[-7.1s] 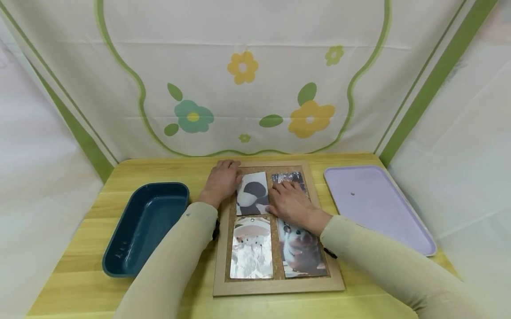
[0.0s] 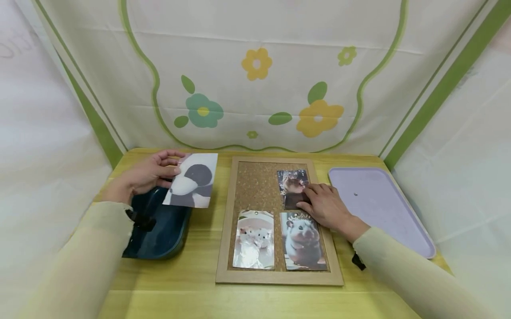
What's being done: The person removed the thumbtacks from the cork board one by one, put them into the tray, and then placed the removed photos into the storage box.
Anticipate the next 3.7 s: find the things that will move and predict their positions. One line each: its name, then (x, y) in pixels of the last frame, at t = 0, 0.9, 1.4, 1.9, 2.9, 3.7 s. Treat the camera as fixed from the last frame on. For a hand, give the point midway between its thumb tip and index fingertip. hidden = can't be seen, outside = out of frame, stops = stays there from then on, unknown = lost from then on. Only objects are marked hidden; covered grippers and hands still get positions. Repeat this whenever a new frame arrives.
black-and-white panda photo: (192, 181) (159, 204) (166, 207) (168, 207) (170, 211) (175, 215)
left hand: (181, 162) (150, 186) (156, 189) (159, 188) (159, 191) (194, 178)

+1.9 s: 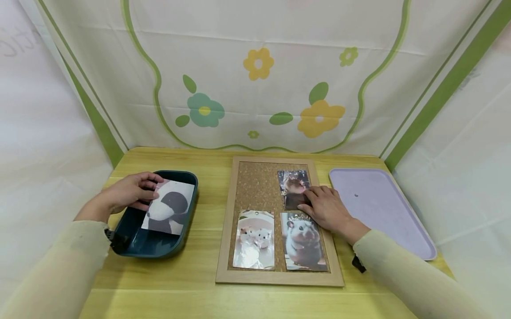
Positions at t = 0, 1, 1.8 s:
black-and-white panda photo: (168, 206) (171, 210) (176, 214)
left hand: (160, 187) (160, 191) (195, 177)

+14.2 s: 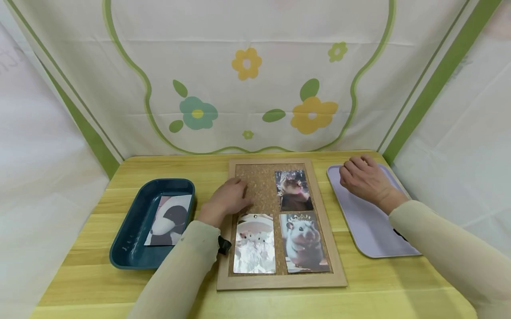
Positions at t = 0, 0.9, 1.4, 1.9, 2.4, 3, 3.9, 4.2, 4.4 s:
left hand: (250, 192) (248, 194) (248, 194) (248, 194) (248, 194) (247, 193) (254, 178) (259, 170) (262, 167)
right hand: (349, 172) (373, 186) (375, 188) (375, 188) (360, 181) (328, 183) (312, 202) stops

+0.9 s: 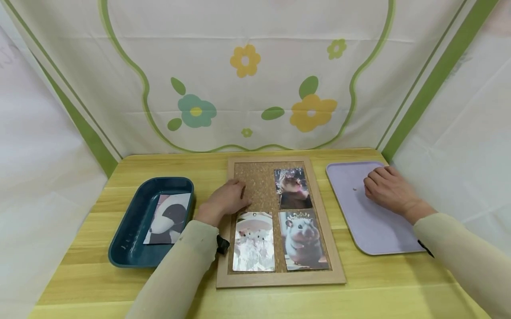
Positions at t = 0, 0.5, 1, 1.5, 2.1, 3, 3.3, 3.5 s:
left hand: (247, 193) (247, 192) (247, 192) (247, 192) (246, 192) (254, 176) (258, 168) (261, 165)
right hand: (372, 184) (374, 186) (374, 186) (359, 179) (327, 181) (311, 200) stops

